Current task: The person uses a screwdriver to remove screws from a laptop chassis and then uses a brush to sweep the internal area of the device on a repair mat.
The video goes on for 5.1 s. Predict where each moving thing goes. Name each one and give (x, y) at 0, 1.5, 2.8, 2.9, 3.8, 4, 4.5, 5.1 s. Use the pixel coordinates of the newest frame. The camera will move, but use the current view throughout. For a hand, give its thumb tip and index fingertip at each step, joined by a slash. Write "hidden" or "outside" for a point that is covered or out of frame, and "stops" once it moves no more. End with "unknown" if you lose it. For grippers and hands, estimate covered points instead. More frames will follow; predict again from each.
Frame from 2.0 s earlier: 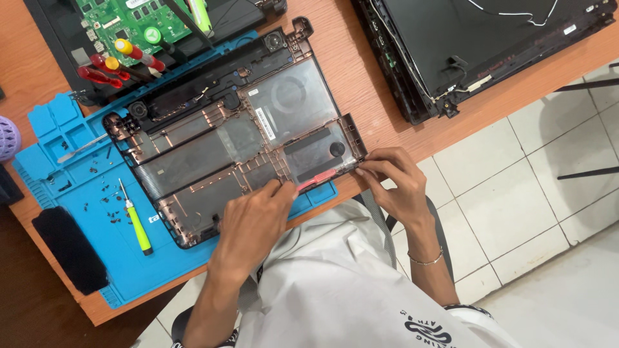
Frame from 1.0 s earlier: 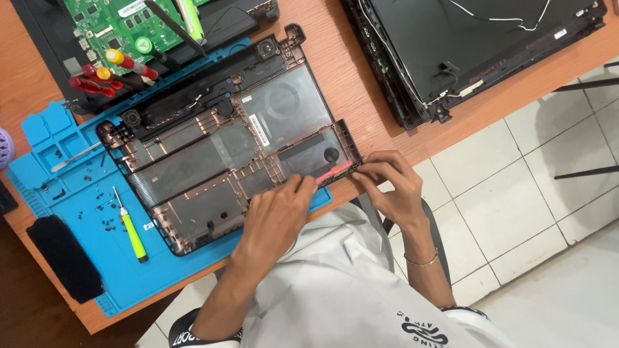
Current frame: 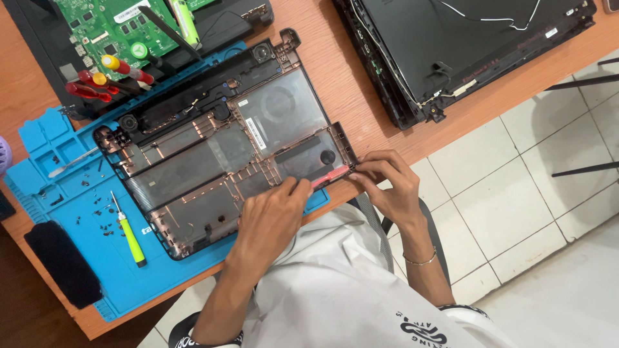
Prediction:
pink toothbrush: (301, 189) (290, 131) (298, 131) (299, 130) (281, 123) (284, 124) (284, 124) (287, 132)
left hand: (304, 194)/(297, 195) (292, 140)/(307, 137) (301, 138)/(311, 139) (300, 138)/(313, 135) (280, 132)/(295, 128) (284, 132)/(298, 127) (285, 129)/(297, 127) (287, 137)/(302, 132)

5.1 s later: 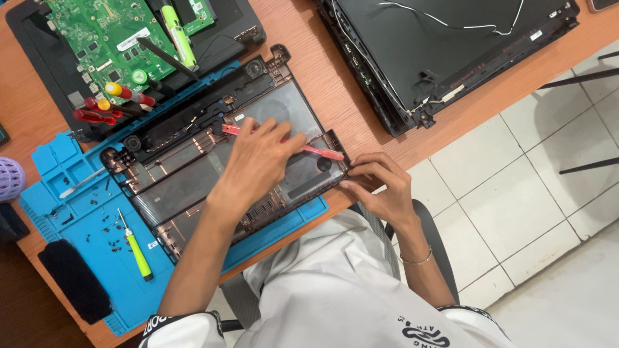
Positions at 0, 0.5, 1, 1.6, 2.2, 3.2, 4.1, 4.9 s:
pink toothbrush: (283, 142) (286, 148) (287, 147) (285, 151) (281, 156) (279, 156) (277, 159) (279, 177)
left hand: (284, 148)/(299, 141) (286, 155)/(303, 146) (288, 154)/(303, 146) (287, 159)/(298, 152) (294, 157)/(290, 158) (290, 156)/(285, 154) (288, 154)/(285, 158) (293, 170)/(286, 174)
right hand: (343, 182)/(350, 173) (342, 182)/(352, 172) (343, 181)/(355, 177) (342, 181)/(355, 176) (341, 175)/(347, 165) (341, 175)/(342, 164) (341, 175)/(342, 165) (343, 164)/(341, 155)

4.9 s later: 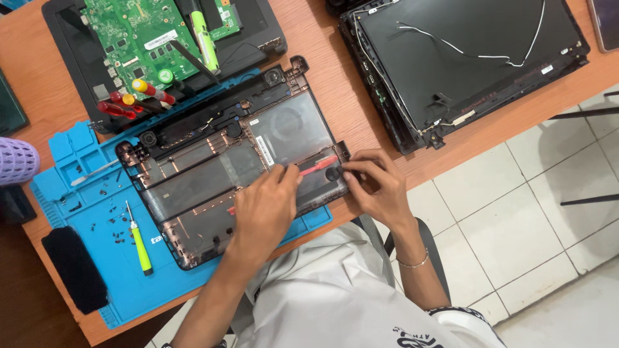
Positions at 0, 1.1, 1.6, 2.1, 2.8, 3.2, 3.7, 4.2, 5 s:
pink toothbrush: (284, 183) (289, 178) (291, 176) (260, 155) (264, 145) (268, 140) (278, 156) (272, 146) (269, 130)
left hand: (298, 177)/(291, 180) (299, 173)/(294, 175) (302, 171)/(295, 176) (267, 161)/(271, 153) (265, 152)/(277, 143) (276, 144)/(280, 135) (285, 154)/(283, 153) (283, 137)/(277, 141) (279, 126)/(275, 125)
right hand: (347, 175)/(346, 166) (348, 173)/(346, 165) (347, 174)/(345, 166) (346, 171)/(350, 155) (343, 166)/(346, 151) (340, 165)/(343, 150) (339, 159)/(341, 143) (338, 157)/(344, 141) (336, 144)/(337, 128)

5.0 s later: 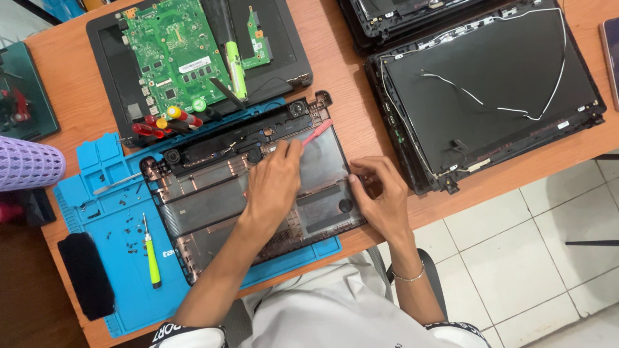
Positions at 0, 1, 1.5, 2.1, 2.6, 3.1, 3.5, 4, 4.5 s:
pink toothbrush: (289, 157) (290, 150) (285, 158) (282, 161) (291, 178) (296, 198) (301, 200) (295, 203) (284, 203)
left hand: (299, 153)/(296, 152) (300, 145)/(296, 147) (294, 153)/(291, 154) (291, 154)/(289, 155) (298, 173)/(300, 172) (307, 194)/(302, 199) (312, 197)/(309, 201) (303, 199)/(301, 204) (293, 205)/(293, 202)

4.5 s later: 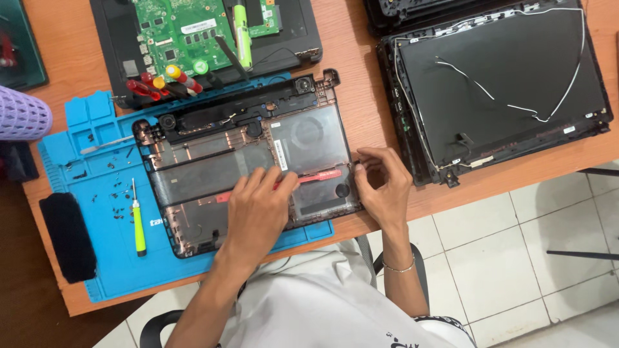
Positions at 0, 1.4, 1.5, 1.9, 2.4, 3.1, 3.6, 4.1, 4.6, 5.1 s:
pink toothbrush: (280, 185) (276, 199) (280, 195) (281, 195) (280, 196) (294, 203) (288, 206) (302, 196) (300, 189) (273, 189)
left hand: (289, 187)/(290, 184) (288, 196)/(285, 194) (293, 192)/(288, 192) (294, 191)/(289, 191) (294, 192)/(289, 193) (308, 200)/(302, 203) (301, 202)/(295, 203) (316, 191)/(309, 195) (312, 186)/(306, 190) (288, 182)/(281, 187)

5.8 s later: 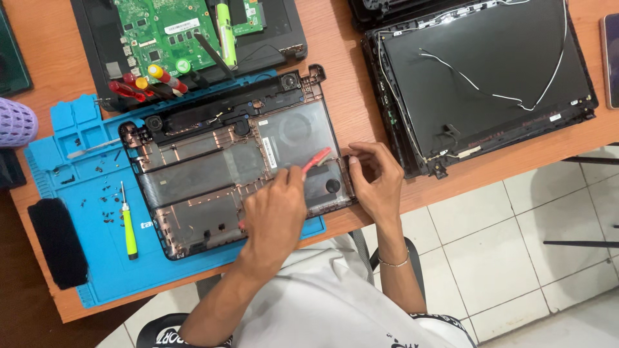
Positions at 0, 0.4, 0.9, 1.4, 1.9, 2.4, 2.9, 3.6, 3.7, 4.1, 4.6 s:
pink toothbrush: (286, 187) (297, 179) (264, 176) (242, 202) (240, 196) (252, 198) (290, 181) (293, 175) (280, 166) (293, 176) (289, 151)
left hand: (301, 178)/(294, 186) (313, 171)/(307, 176) (277, 168)/(274, 172) (255, 194)/(251, 200) (253, 189)/(249, 190) (265, 193)/(262, 196) (304, 175)/(299, 180) (306, 171)/(304, 171) (293, 156)/(291, 158) (305, 171)/(305, 169) (294, 148)/(294, 144)
right hand: (353, 157)/(352, 145) (353, 157)/(353, 145) (353, 157)/(352, 145) (342, 163)/(345, 147) (337, 166)/(340, 153) (338, 167)/(340, 154) (342, 167)/(347, 149) (344, 165)/(349, 146) stops

